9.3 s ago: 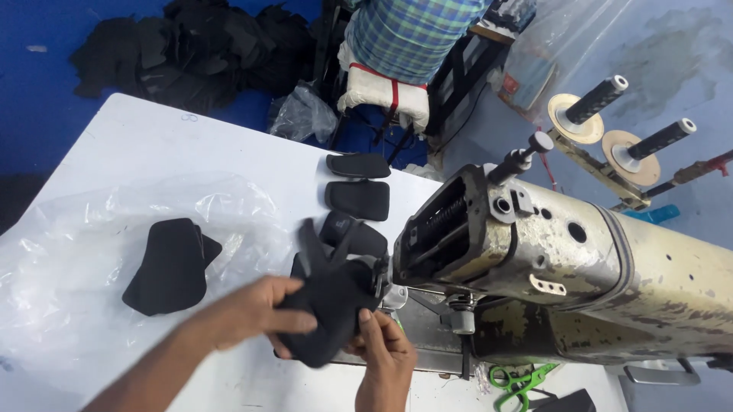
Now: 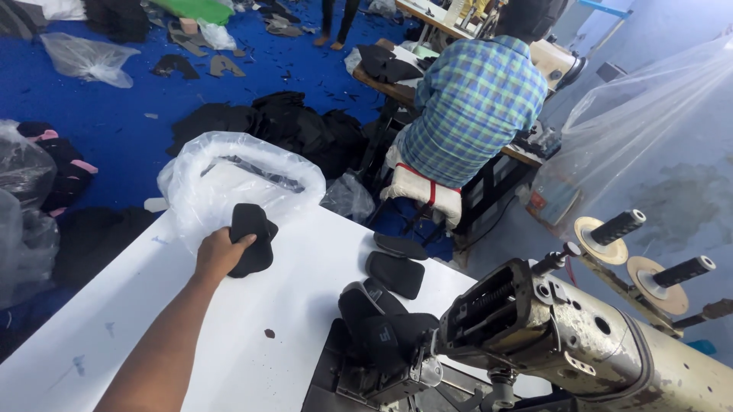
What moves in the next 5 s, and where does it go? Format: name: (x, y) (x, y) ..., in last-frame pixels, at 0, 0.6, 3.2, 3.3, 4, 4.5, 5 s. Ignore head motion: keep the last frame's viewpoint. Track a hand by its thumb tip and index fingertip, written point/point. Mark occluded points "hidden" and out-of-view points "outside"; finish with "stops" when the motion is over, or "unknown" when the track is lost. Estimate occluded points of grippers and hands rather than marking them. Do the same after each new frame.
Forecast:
black padded shoe tongue: (251, 238) (251, 240) (264, 295) (267, 297) (260, 324) (368, 400) (372, 410)
black padded shoe tongue: (269, 231) (267, 226) (276, 304) (278, 307) (284, 318) stops
left hand: (255, 237)/(237, 242) (252, 238)/(235, 244) (264, 291)/(238, 260) (267, 296)/(246, 259) (260, 335)/(240, 299) outside/(363, 403) (368, 396)/(373, 386)

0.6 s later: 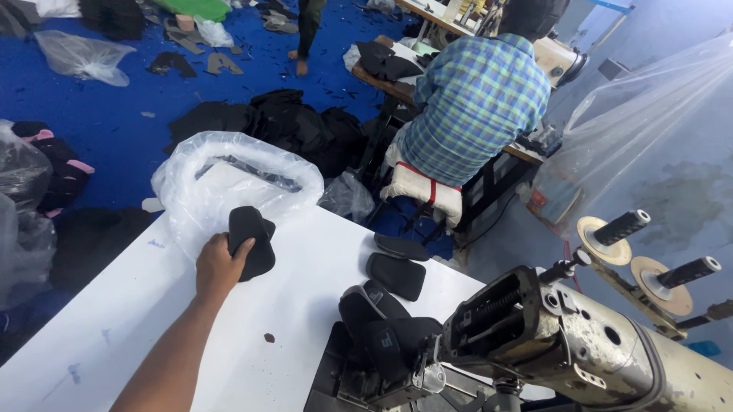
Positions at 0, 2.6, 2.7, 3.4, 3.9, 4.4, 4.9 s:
black padded shoe tongue: (251, 241) (264, 299) (267, 301) (260, 329) (370, 410) outside outside
black padded shoe tongue: (268, 230) (277, 312) (279, 315) (282, 327) stops
left hand: (252, 240)/(235, 246) (265, 295)/(238, 263) (267, 300)/(246, 262) (260, 340)/(240, 303) outside (371, 409)/(376, 397) outside/(377, 404)

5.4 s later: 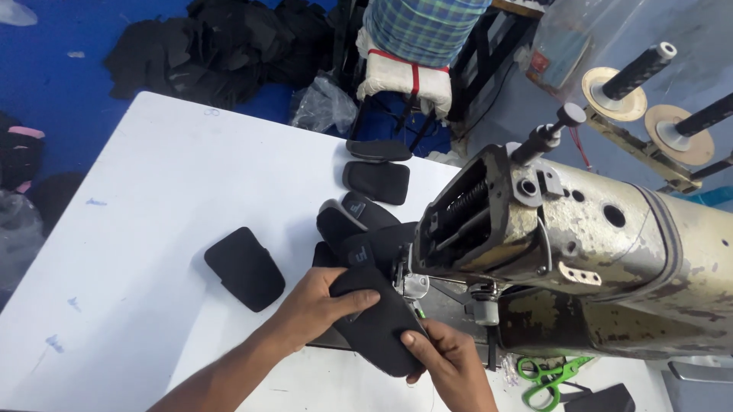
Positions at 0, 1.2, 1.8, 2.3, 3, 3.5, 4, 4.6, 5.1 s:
black padded shoe tongue: (376, 322) (367, 270) (343, 267) (344, 301) (367, 276) (372, 252) (384, 254) stops
black padded shoe tongue: (245, 269) (245, 269) (245, 269) (245, 269) (245, 269) (245, 269) (249, 276) (349, 356) (358, 359)
left hand: (376, 297)/(375, 299) (384, 245)/(383, 238) (343, 257)/(341, 246) (331, 319)/(339, 305) (358, 297)/(365, 294) (362, 266)/(361, 258) (255, 278)/(228, 246) (305, 316)/(330, 284) (334, 324)/(352, 310)
right hand: (408, 333)/(399, 339) (372, 302)/(356, 313) (388, 298)/(371, 305) (386, 304)/(375, 306) (385, 314)/(378, 318) (368, 305)/(362, 314) (378, 362)/(373, 365) (395, 367)/(395, 330) (419, 356)/(397, 349)

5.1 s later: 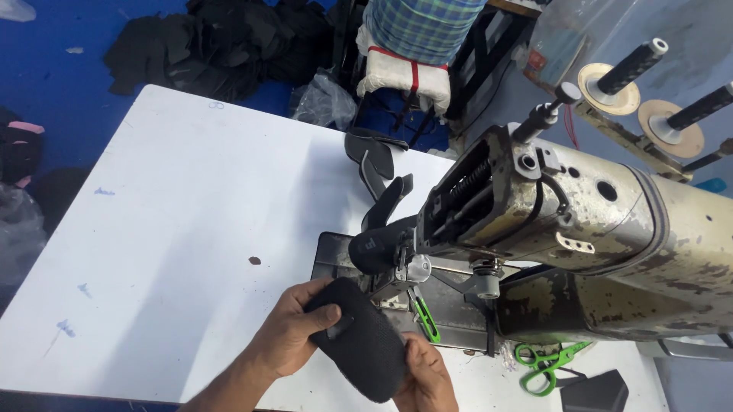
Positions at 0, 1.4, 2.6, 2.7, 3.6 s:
black padded shoe tongue: (359, 339) (373, 283) (340, 252) (342, 260) (367, 274)
left hand: (335, 308)/(352, 296) (376, 251)/(371, 253) (329, 248)/(334, 233) (328, 257)/(330, 244) (364, 296)/(369, 284)
right hand: (415, 344)/(394, 338) (380, 314)/(371, 318) (387, 285)/(372, 292) (384, 284)/(369, 298) (388, 318)/(384, 317)

